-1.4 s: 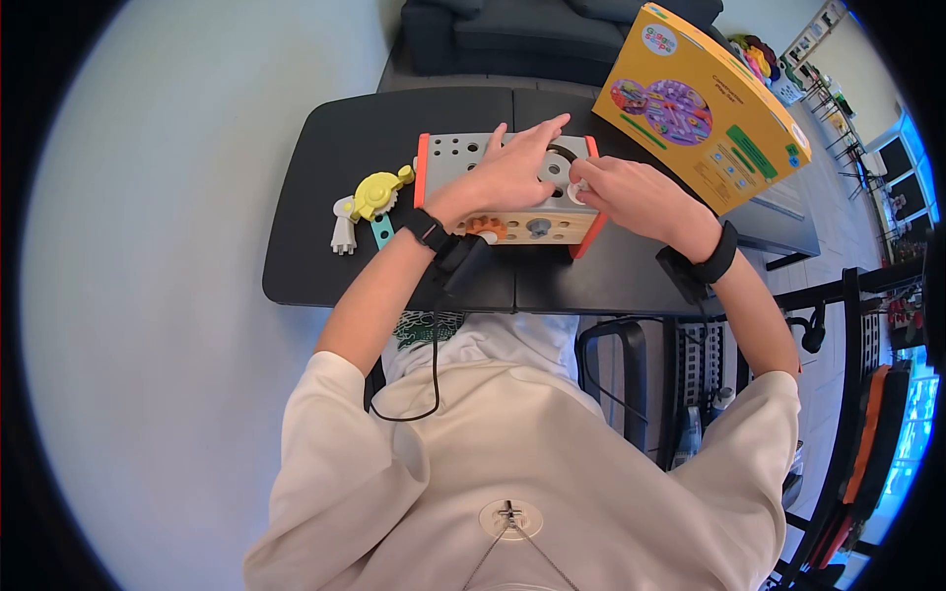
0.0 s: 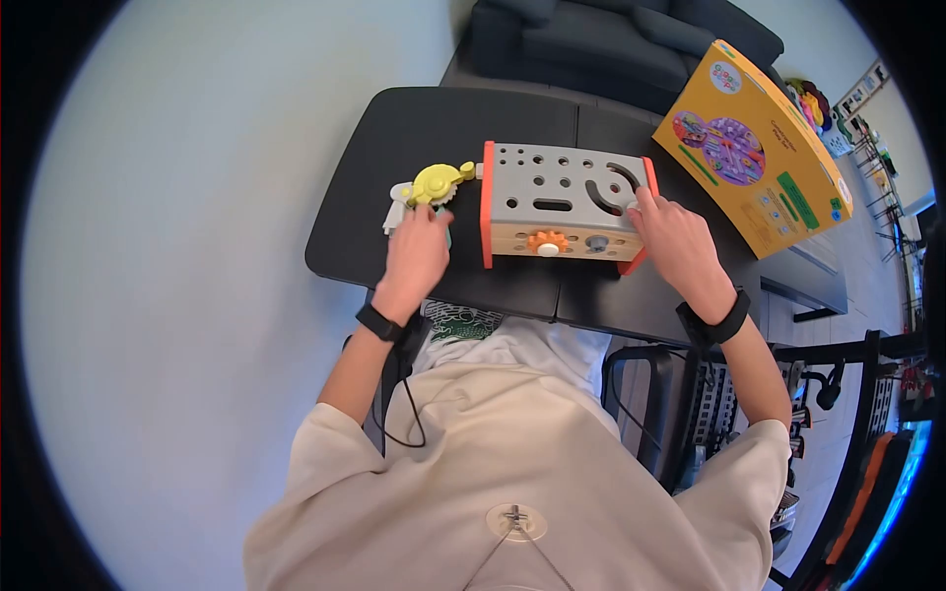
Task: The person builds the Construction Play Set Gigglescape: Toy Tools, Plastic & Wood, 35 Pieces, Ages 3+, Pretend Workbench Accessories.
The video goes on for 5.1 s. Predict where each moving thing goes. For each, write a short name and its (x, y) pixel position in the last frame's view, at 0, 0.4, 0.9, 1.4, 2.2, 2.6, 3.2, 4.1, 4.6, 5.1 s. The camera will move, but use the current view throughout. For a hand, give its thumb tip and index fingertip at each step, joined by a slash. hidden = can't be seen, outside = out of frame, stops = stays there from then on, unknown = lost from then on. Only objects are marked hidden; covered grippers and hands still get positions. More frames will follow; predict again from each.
teal three-hole strip: (445, 232) (443, 238) (463, 189) (511, 200) stops
yellow toy circular saw with gray mount: (432, 185) (432, 185) (432, 185) (432, 185) (433, 185) (425, 138) (513, 122) (516, 143) (517, 154) (513, 170)
left hand: (440, 223)/(446, 209) (444, 262)/(438, 247) (447, 211)/(430, 183) (475, 201)/(496, 169) (413, 208)/(387, 175) (422, 166)/(405, 150) (503, 130)/(502, 88) (510, 139)/(504, 107) (507, 138)/(506, 108) (469, 145)/(503, 101)
right hand: (635, 210)/(648, 204) (636, 209)/(651, 204) (603, 212)/(609, 187) (546, 225)/(548, 197) (543, 222)/(550, 198) (555, 210)/(564, 179) (555, 142)/(561, 119) (555, 127)/(518, 100) (511, 114)/(514, 108) (506, 182)/(523, 107)

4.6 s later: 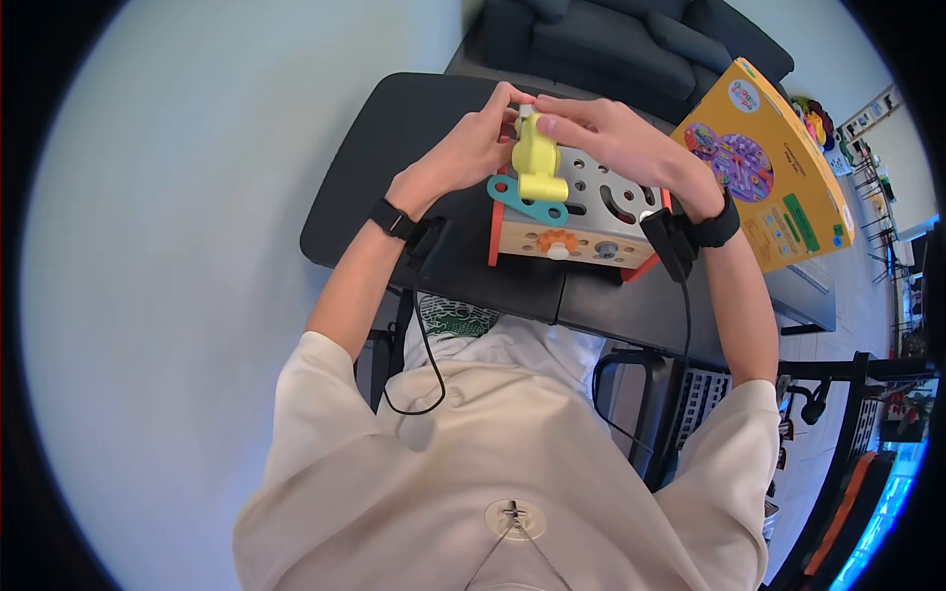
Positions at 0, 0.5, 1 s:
left hand: (526, 136)/(527, 105) (487, 140)/(526, 97) (496, 139)/(527, 92)
right hand: (542, 114)/(537, 106) (529, 184)/(549, 106) (532, 170)/(550, 101)

